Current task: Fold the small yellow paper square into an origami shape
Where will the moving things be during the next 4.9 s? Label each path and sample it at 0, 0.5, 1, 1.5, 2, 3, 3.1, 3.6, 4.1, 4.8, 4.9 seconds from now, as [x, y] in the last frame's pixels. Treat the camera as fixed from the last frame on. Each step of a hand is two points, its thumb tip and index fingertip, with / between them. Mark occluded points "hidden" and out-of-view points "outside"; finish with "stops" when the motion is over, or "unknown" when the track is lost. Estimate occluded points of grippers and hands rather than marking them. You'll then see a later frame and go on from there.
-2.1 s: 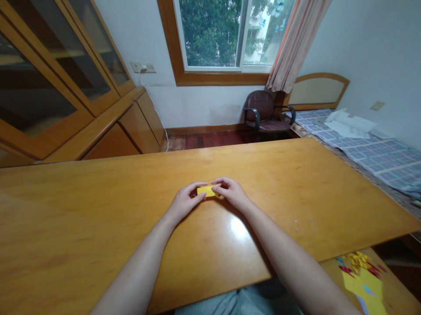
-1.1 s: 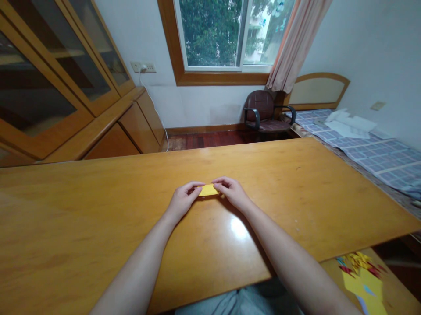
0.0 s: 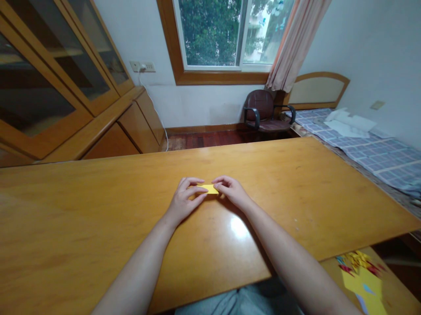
left hand: [205, 194]/[207, 193] [204, 193]/[204, 193] [205, 193]/[205, 194] [203, 191]/[202, 194] [197, 185]/[198, 186] [204, 196]/[205, 188] [204, 196]/[205, 190] [202, 189]/[201, 190] stops
right hand: [215, 186]/[213, 185] [213, 185]/[212, 188] [209, 193]/[209, 193] [210, 192]/[211, 194] [213, 189]/[214, 192] [214, 188]/[213, 185] [213, 188]/[212, 186] stops

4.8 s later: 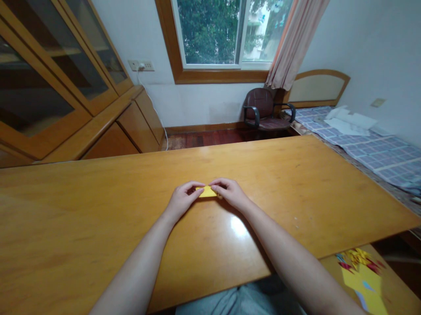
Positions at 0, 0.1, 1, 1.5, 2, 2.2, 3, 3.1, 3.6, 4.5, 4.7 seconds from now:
left hand: [203, 190]/[203, 188] [203, 189]/[204, 188] [205, 194]/[207, 191] [204, 192]/[204, 192] [204, 192]/[205, 192] [204, 192]/[204, 194] [204, 191]/[203, 196] [202, 191]/[201, 194] [200, 188]/[200, 191] [192, 183]/[193, 185] [194, 183]/[195, 183]
right hand: [213, 188]/[210, 187] [213, 187]/[210, 187] [214, 184]/[212, 184] [214, 182]/[211, 186] [210, 191]/[210, 192] [210, 191]/[210, 192] [213, 192]/[212, 194] [214, 189]/[213, 191] [212, 188]/[212, 189] [217, 184]/[219, 188] [216, 185]/[218, 189]

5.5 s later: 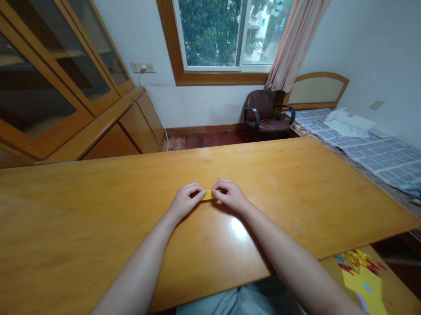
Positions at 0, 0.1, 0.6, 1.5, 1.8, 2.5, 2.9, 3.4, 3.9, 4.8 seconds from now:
small yellow paper square: [209, 194] [208, 193] [206, 188] [208, 187] [207, 188] [208, 186] [208, 185] [208, 189] [206, 189] [204, 191]
left hand: [205, 192]/[204, 197] [203, 191]/[203, 196] [200, 187]/[199, 192] [207, 195]/[208, 184] [206, 194]/[208, 184] [206, 194]/[206, 183] [205, 192]/[205, 183] [202, 189]/[205, 185] [202, 188]/[204, 185] [204, 191]/[202, 184]

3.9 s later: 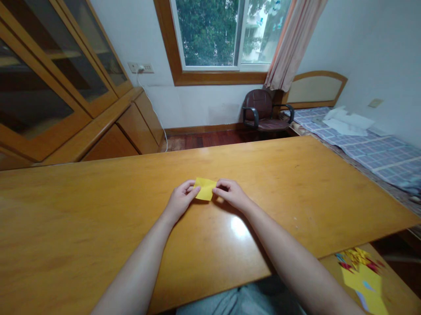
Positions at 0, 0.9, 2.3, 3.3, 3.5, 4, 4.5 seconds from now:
left hand: [201, 189]/[203, 185] [203, 191]/[201, 184] [197, 193]/[202, 189] [203, 193]/[201, 186] [204, 193]/[204, 184] stops
right hand: [213, 190]/[216, 195] [212, 191]/[213, 190] [219, 190]/[209, 188] [212, 190]/[215, 181] stops

